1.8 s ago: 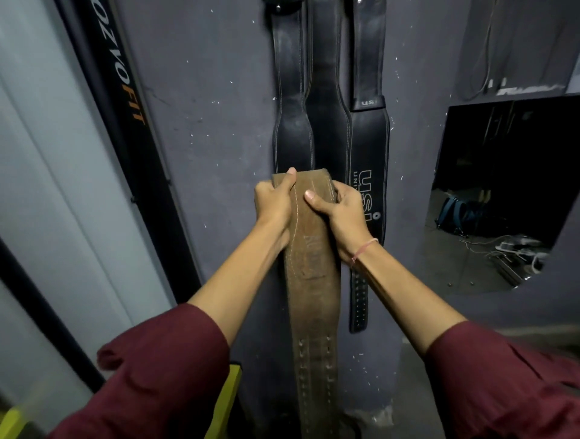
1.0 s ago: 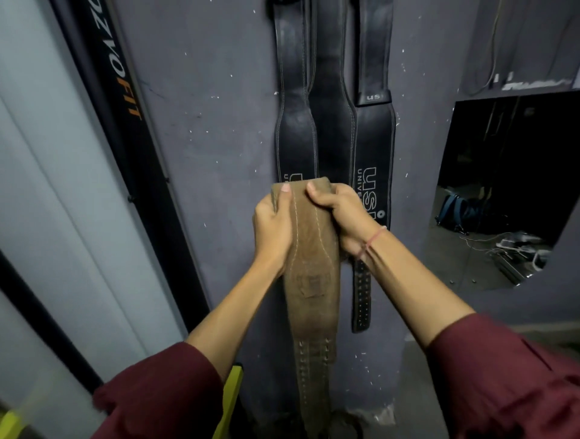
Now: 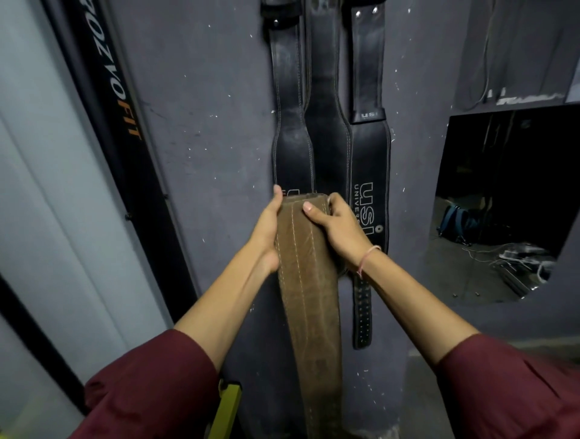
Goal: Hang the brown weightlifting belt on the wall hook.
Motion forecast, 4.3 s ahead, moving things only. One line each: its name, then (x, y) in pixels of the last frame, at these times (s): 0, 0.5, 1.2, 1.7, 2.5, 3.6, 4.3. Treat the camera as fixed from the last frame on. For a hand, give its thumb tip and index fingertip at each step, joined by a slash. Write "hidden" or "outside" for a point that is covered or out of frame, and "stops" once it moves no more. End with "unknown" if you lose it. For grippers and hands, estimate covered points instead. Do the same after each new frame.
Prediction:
brown weightlifting belt: (309, 285) (301, 298) (314, 315) (320, 307) (310, 309) (301, 282) (301, 217)
left hand: (286, 190)/(313, 209) (274, 194)/(287, 199) (315, 301)/(311, 290) (252, 152)/(302, 163) (288, 161)/(288, 162) (247, 143)/(267, 155) (245, 75)/(263, 98)
right hand: (301, 203)/(309, 208) (311, 296)/(303, 284) (312, 192)/(316, 187) (324, 201)/(328, 187) (347, 192)/(325, 171) (323, 137)/(302, 155) (318, 65)/(306, 77)

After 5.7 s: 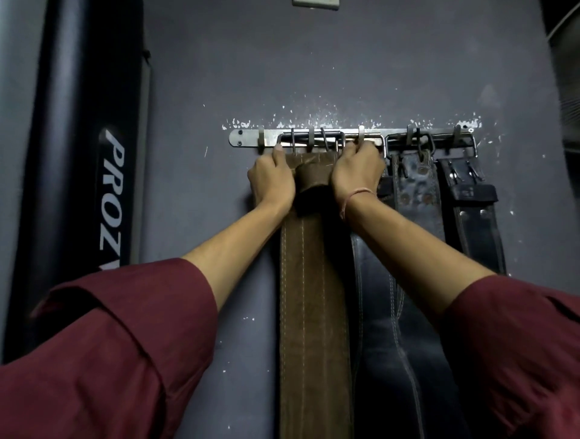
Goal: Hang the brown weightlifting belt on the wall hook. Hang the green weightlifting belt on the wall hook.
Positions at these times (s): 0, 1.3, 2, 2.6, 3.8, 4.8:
brown weightlifting belt: (314, 317) outside stops
left hand: (271, 144)/(282, 167) outside unknown
right hand: (355, 139)/(352, 148) outside unknown

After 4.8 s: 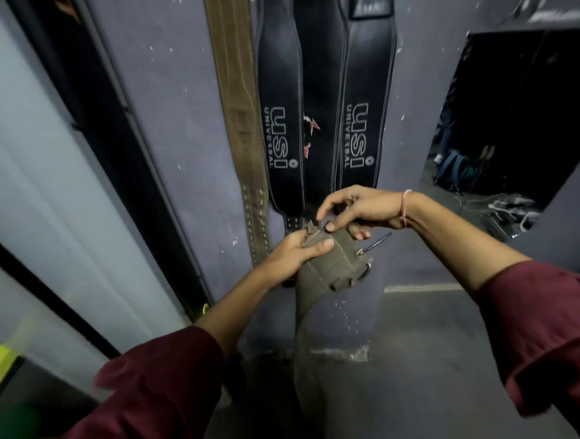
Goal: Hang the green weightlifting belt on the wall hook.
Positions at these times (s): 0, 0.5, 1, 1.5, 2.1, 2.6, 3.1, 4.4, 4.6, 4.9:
green weightlifting belt: (317, 290) (295, 251) (303, 217) (290, 217) (283, 206) (285, 170) (289, 171) (314, 169) (316, 174) (311, 167)
left hand: (330, 243)/(330, 244) (305, 146)/(294, 150) (288, 72)/(294, 102) (258, 40)/(269, 86) (262, 55)/(275, 82) (251, 52)/(259, 56) (269, 37)/(276, 53) (292, 70)/(295, 90) (285, 70)/(294, 84) (285, 44)/(298, 66)
right hand: (329, 228)/(320, 222) (363, 125)/(354, 149) (314, 97)/(302, 112) (290, 200)/(288, 193) (295, 144)/(291, 142) (281, 144)/(283, 128) (288, 159)/(292, 139) (310, 100)/(315, 93) (302, 191)/(311, 165) (302, 186)/(309, 167)

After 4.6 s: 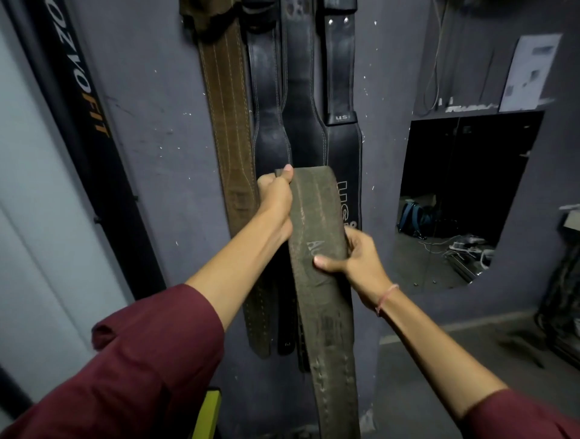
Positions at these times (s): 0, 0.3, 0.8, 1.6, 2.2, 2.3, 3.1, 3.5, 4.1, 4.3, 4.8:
green weightlifting belt: (320, 244) (316, 239) (311, 239) (331, 270) (320, 269) (315, 268) (331, 269) (343, 257) (323, 274) (321, 276) (324, 271)
left hand: (290, 169)/(296, 176) (292, 153)/(303, 168) (287, 207)/(304, 220) (301, 200)/(307, 180) (294, 159)/(308, 176) (294, 163)/(288, 174) (327, 201)/(318, 190) (337, 244)/(337, 238) (298, 146)/(288, 156) (297, 149)/(287, 163) (290, 125)/(328, 153)
right hand: (314, 262)/(318, 239) (314, 258)/(316, 241) (300, 191)/(301, 182) (319, 211)/(319, 202) (321, 196)/(319, 188) (318, 220)/(316, 205) (336, 172)/(332, 167) (359, 154)/(359, 148) (322, 219)/(328, 195) (318, 267)/(318, 247) (341, 148)/(330, 162)

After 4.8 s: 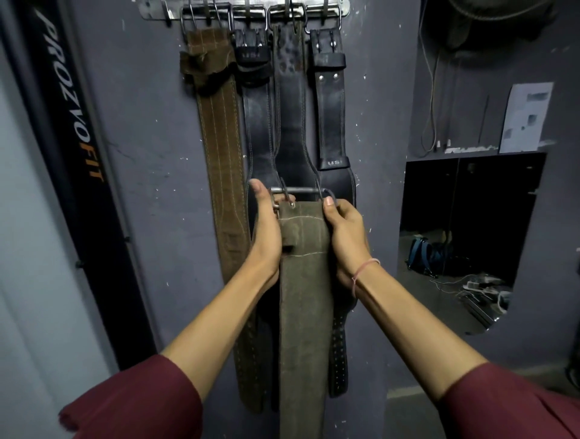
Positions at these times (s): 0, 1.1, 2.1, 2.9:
green weightlifting belt: (304, 330) (223, 196) (198, 146) (201, 168)
left hand: (268, 178)/(310, 203) (162, 73)/(186, 95) (134, 7)/(150, 29) (163, 53)/(152, 59)
right hand: (325, 197)/(316, 210) (235, 69)/(223, 84) outside/(192, 18) (191, 36)/(194, 37)

